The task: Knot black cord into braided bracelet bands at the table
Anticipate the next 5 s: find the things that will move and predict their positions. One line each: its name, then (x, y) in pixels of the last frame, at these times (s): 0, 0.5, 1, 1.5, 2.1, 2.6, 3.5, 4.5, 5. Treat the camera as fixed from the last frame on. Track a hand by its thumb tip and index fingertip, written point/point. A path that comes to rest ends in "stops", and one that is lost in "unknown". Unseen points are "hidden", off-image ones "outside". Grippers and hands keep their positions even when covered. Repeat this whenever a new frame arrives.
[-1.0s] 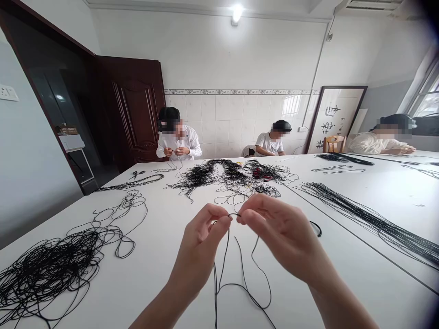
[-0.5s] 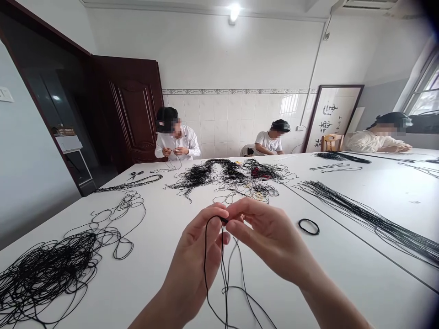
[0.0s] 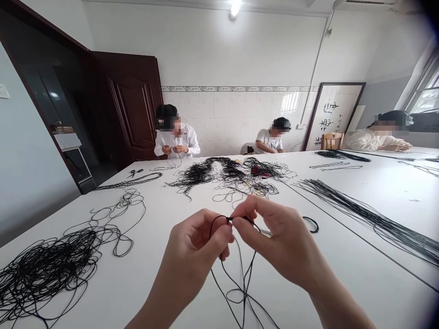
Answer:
left hand: (229, 224)/(226, 238) (226, 223)/(224, 241) (233, 224)/(231, 242) (222, 213)/(220, 229) (219, 216)/(219, 228) (222, 232)/(226, 231) (227, 225)/(223, 241) (222, 216)/(227, 234) (218, 218)/(215, 236)
right hand: (239, 221)/(239, 230) (236, 227)/(236, 232) (240, 224)/(239, 232) (232, 235)/(228, 236) (245, 240)/(255, 233) (239, 225)/(237, 228) (237, 225)/(236, 230) (232, 234)/(230, 242) (246, 236)/(252, 223)

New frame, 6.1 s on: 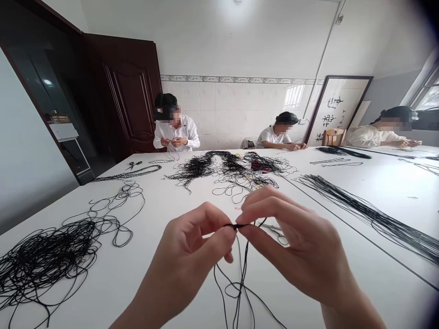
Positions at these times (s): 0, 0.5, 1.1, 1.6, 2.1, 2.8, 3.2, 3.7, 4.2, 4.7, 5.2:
black cord with wrapped knot: (237, 226) (233, 218) (229, 220) (233, 214) (236, 217) (237, 224) (234, 229) (233, 230) (234, 230) stops
left hand: (233, 225)/(233, 241) (219, 219)/(218, 238) (219, 222)/(223, 235) (221, 224)/(232, 226) (236, 223)/(235, 209) (232, 225)/(230, 231) (226, 233)/(227, 240) (221, 233)/(222, 244) (224, 235)/(227, 241) (214, 238)/(221, 246) (212, 238)/(220, 247)
right hand: (245, 226)/(244, 230) (238, 229)/(244, 217) (232, 243)/(223, 261) (237, 213)/(234, 220) (243, 218)/(228, 217) (243, 222)/(240, 229) (242, 224)/(239, 230) (245, 228)/(240, 235) (243, 228)/(241, 236) (240, 232)/(237, 237) (244, 233)/(239, 239)

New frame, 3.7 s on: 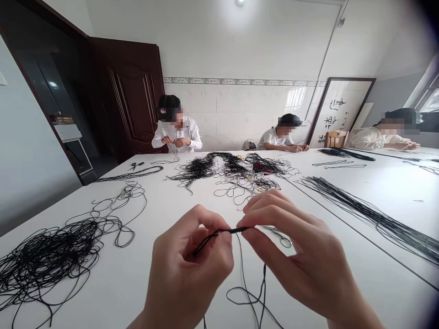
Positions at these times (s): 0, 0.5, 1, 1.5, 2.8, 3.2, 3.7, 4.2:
black cord with wrapped knot: (237, 230) (237, 231) (237, 233) (235, 234) (238, 235) (247, 241) (237, 227) (244, 234)
left hand: (224, 233)/(226, 245) (227, 235)/(230, 241) (217, 238)/(224, 247) (215, 238)/(224, 247) (215, 241)/(228, 249) (225, 240)/(243, 242) (220, 232)/(225, 243) (222, 237)/(241, 239)
right hand: (248, 228)/(243, 236) (246, 229)/(244, 236) (243, 233)/(240, 238) (247, 234)/(243, 240) (249, 235)/(248, 250) (249, 231)/(253, 258) (244, 230)/(244, 229) (254, 233)/(257, 247)

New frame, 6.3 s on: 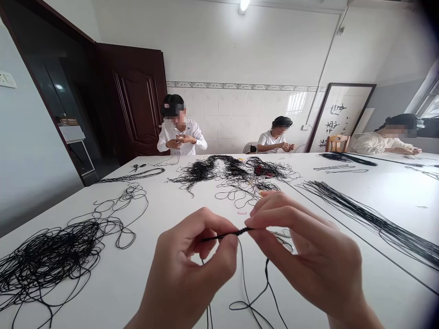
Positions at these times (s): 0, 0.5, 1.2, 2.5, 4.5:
black cord with wrapped knot: (241, 231) (240, 235) (243, 235) (243, 235) (243, 222)
left hand: (226, 235)/(235, 244) (216, 240)/(227, 251) (220, 240)/(231, 249) (222, 240)/(236, 248) (225, 224)/(232, 220)
right hand: (257, 229)/(254, 233) (252, 233)/(250, 239) (247, 232)/(246, 239) (248, 233)/(247, 241) (253, 223)/(254, 233)

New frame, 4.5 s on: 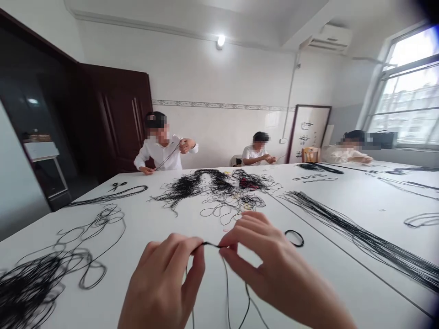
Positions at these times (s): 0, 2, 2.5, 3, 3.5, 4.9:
black cord with wrapped knot: (216, 246) (205, 251) (185, 261) outside (209, 302) (194, 262)
right hand: (225, 247)/(227, 257) (215, 251)/(217, 262) outside outside (223, 292)/(217, 298) (194, 122)/(190, 132)

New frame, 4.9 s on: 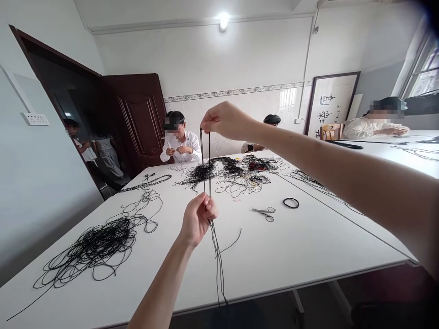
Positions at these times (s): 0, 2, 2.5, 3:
black cord with wrapped knot: (209, 190) (232, 153) (218, 182) (212, 184)
left hand: (208, 193)/(204, 206) (216, 227)/(217, 233) (217, 167)/(222, 177) (212, 169)/(211, 182)
right hand: (203, 127)/(202, 133) (245, 33)/(250, 33) (216, 173)/(214, 173) (218, 180)/(221, 186)

